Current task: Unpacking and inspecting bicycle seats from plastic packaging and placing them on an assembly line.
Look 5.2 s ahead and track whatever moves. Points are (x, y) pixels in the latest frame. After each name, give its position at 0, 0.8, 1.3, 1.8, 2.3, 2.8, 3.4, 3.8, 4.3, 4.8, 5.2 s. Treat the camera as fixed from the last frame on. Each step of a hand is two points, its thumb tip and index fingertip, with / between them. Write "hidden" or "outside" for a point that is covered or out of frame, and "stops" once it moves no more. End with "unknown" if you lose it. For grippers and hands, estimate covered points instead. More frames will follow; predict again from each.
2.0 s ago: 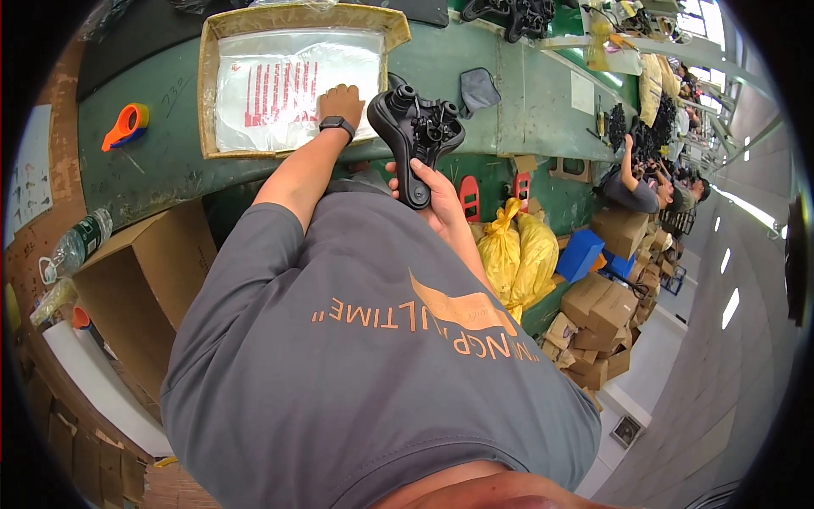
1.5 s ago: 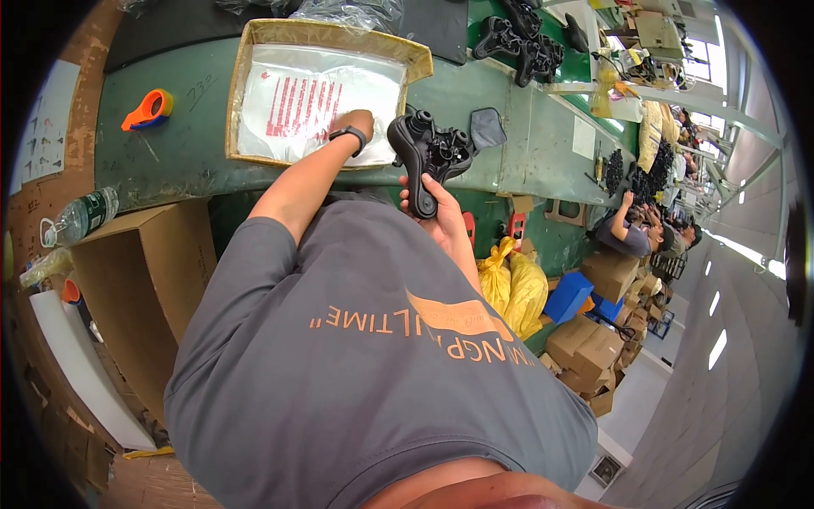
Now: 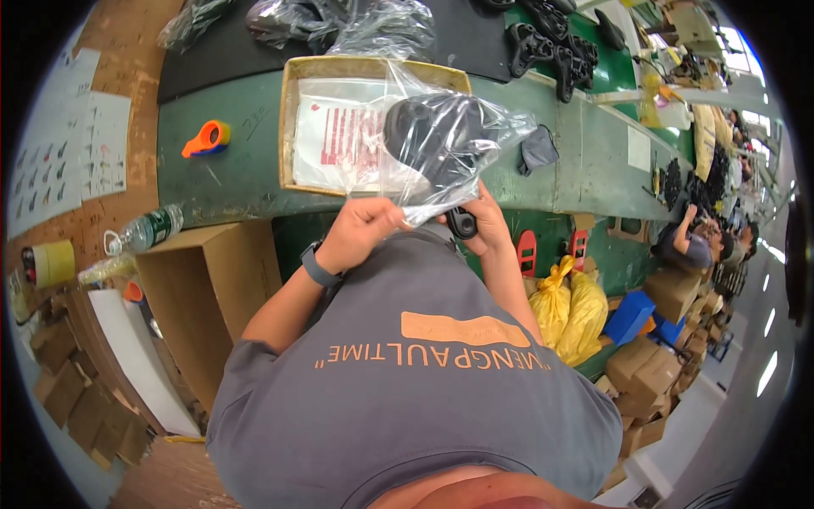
black bicycle saddle: (436, 143) (374, 2) hidden hidden hidden hidden hidden hidden hidden hidden hidden
black bicycle saddle: (529, 48) (529, 48) (539, 90) (546, 136) (533, 151) (456, 141) (391, 161) (380, 67) outside stops
black bicycle saddle: (575, 64) (575, 64) (575, 64) (575, 64) (575, 64) (575, 64) (575, 64) (575, 64) (575, 64) (558, 76) (563, 89)
clear plastic bag with red print: (439, 150) (374, 2) hidden hidden hidden hidden hidden hidden hidden hidden hidden
clear plastic bag with red print: hidden (403, 133) (387, 139) (387, 137) (408, 129) (389, 155) (364, 141) (371, 66) outside stops
clear plastic bag with red print: hidden hidden hidden hidden hidden hidden hidden hidden (413, 129) (413, 129) (392, 125)
left hand: (402, 215)/(397, 225) (378, 82)/(376, 73) (436, 195)/(425, 180) (424, 186)/(419, 185) (437, 142)/(432, 147) (423, 184)/(428, 186) (378, 177)/(383, 180) (381, 112)/(380, 101) (372, 69)/(377, 69) (444, 202)/(435, 187) (422, 150)/(409, 149)
right hand: (454, 196)/(455, 167) (507, 136)/(508, 126) (513, 55)/(514, 63) (537, 167)/(544, 160) (517, 180)/(506, 173) (465, 183)/(455, 168) (427, 211)/(428, 146) (453, 210)/(438, 159) (527, 169)/(533, 154) (548, 94)/(562, 81) (530, 120)/(539, 119)

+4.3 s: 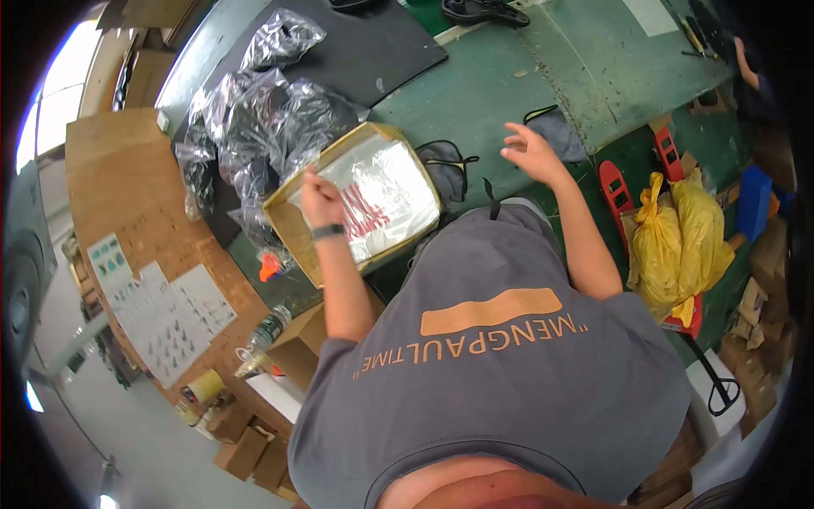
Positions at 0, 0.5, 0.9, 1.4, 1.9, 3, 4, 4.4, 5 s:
black bicycle saddle: (483, 10) (473, 16) (470, 46) (491, 141) (489, 154) (378, 199) (247, 194) (259, 120) (259, 120)
clear plastic bag with red print: (375, 197) (375, 197) (360, 198) (364, 205) (359, 206) (321, 250) (244, 201) (258, 122) (258, 122)
left hand: (310, 174)/(314, 169) (444, 232)/(433, 218) (409, 188)/(398, 193) (411, 182)/(405, 185) (410, 175)/(408, 179) (338, 244)/(341, 238) (274, 203)/(280, 204) (385, 134)/(365, 122) (392, 127)/(381, 126)
right hand: (502, 150)/(505, 123) (497, 26)/(499, 1) (488, 80)/(502, 67) (522, 166)/(527, 148) (517, 185)/(530, 152) (412, 217)/(395, 174) (457, 212)/(453, 189) (500, 116)/(502, 94) outside

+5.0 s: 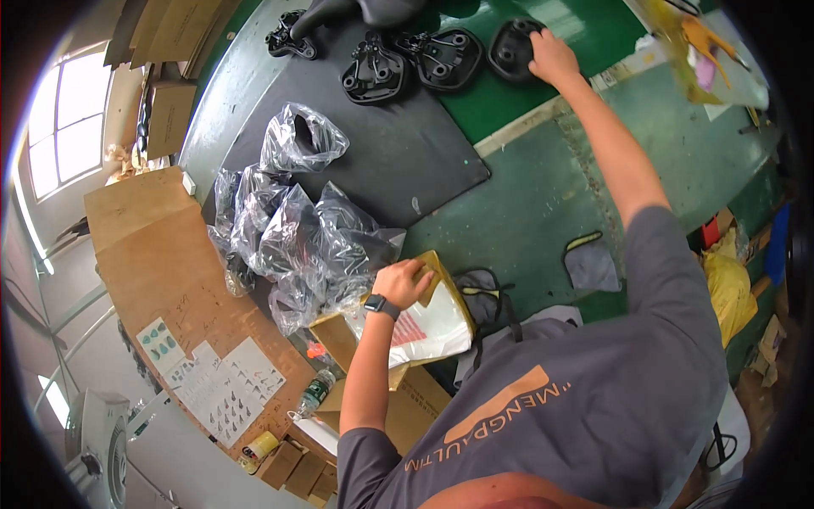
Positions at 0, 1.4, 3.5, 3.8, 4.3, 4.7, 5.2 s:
black bicycle saddle: (516, 51) (539, 274) stops
wide black bicycle saddle: hidden hidden (427, 164) (434, 186) stops
wide black bicycle saddle: hidden hidden (358, 27) (358, 27) (426, 37) (530, 108) (608, 165)
left hand: (433, 272)/(422, 264) (396, 140)/(366, 141) (390, 136)/(369, 133) unknown
right hand: (541, 60)/(542, 43) (393, 84)/(391, 63) (470, 196)/(447, 195) (381, 71)/(357, 47) (409, 61)/(408, 35) (500, 126)/(495, 97) outside

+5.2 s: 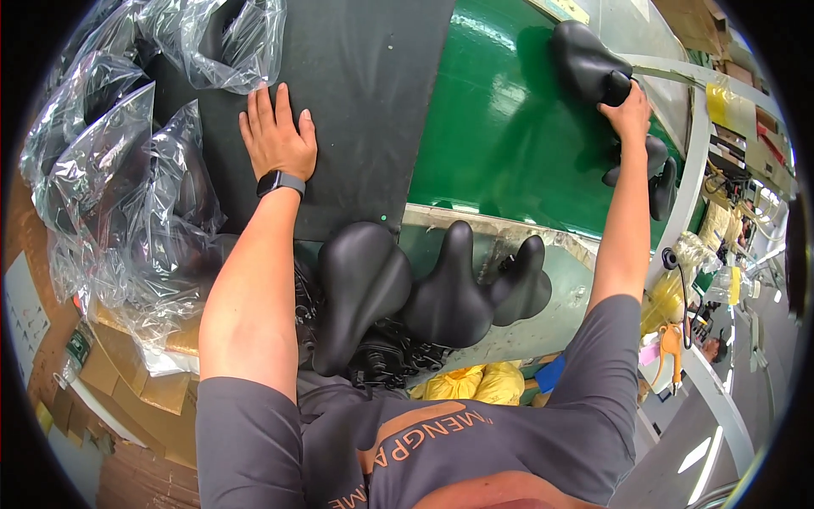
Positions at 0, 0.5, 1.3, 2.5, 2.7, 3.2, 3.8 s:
wide black bicycle saddle: (618, 92) (523, 191) (468, 249) stops
wide black bicycle saddle: (584, 60) (584, 60) (546, 32) (346, 74) stops
wide black bicycle saddle: (651, 157) (651, 157) (651, 157) (651, 157) (604, 110) (492, 17) (381, 19)
right hand: (611, 95)/(634, 77) (511, 221)/(526, 192) (521, 42)/(569, 23) (552, 85)/(592, 64) (595, 110)/(644, 119) (481, 57)/(538, 28) (595, 91)/(623, 86)

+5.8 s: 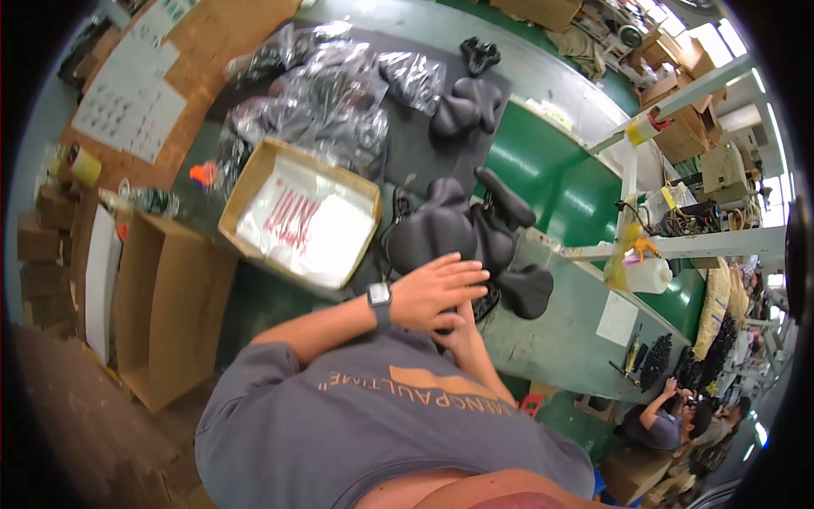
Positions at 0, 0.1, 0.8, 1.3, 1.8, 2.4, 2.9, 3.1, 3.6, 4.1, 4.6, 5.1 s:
wide black bicycle saddle: (432, 242) (418, 246) (463, 314) (383, 298) (362, 247) (313, 202) (333, 204) (304, 220) (312, 144) (280, 85) (266, 100) hidden
wide black bicycle saddle: (446, 196) (446, 196) (446, 196) (446, 196) (446, 196) (446, 196) (446, 196) (446, 196) (446, 196) (446, 196) (447, 201) (425, 277)
clear plastic bag with red print: (303, 221) (303, 221) (310, 219) (310, 219) (300, 214) (257, 204) (253, 208) (229, 192) (293, 142) (279, 84) (266, 100) hidden
left hand: (460, 309)/(479, 280) (449, 299)/(468, 273) (363, 252)/(358, 244) (358, 248)/(356, 247) (329, 212)/(331, 218) (288, 226)/(297, 234) (238, 181)/(241, 188) (256, 183)/(258, 194) (278, 205)/(285, 175) (277, 95)/(284, 105) (314, 240)/(328, 225) (343, 242)/(339, 233)
right hand: (456, 299)/(439, 283) (444, 290)/(417, 287) (406, 342)/(429, 310) (359, 321)/(357, 324) (325, 272)/(343, 267) (296, 229)/(303, 227) (305, 250)/(317, 237) (304, 264)/(328, 222) (293, 219)/(311, 193) (340, 248)/(353, 232) (437, 219)/(469, 218) (409, 339)/(425, 304)

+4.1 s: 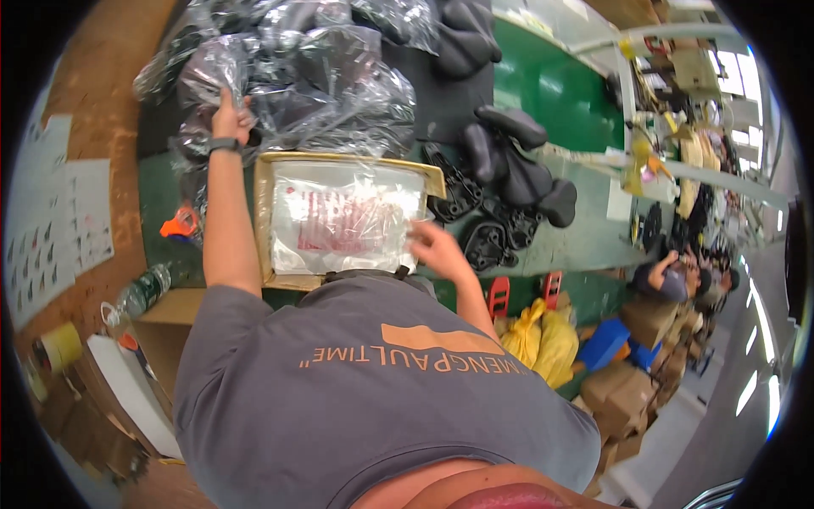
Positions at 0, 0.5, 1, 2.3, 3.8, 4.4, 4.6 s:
wide black bicycle saddle: (219, 79) (219, 109) hidden hidden hidden hidden hidden
wide black bicycle saddle: (482, 151) (481, 149) (552, 268) (336, 295) (395, 153) (239, 81) (230, 83)
clear plastic bag with red print: (219, 79) (219, 109) hidden hidden hidden hidden hidden
clear plastic bag with red print: (343, 219) (343, 219) (343, 218) (310, 317) (391, 164) (231, 88) (225, 89)
left hand: (223, 93)/(238, 100) (374, 245)/(382, 223) (393, 226)/(379, 217) (304, 294)/(312, 290) (346, 216)/(346, 193) (264, 122)/(251, 117) (306, 161)/(287, 139)
right hand: (411, 244)/(413, 220) (474, 169)/(498, 155) (539, 313)/(529, 274) (383, 328)/(360, 298) (389, 229)/(394, 192) (468, 207)/(484, 195) (448, 178)/(464, 173)

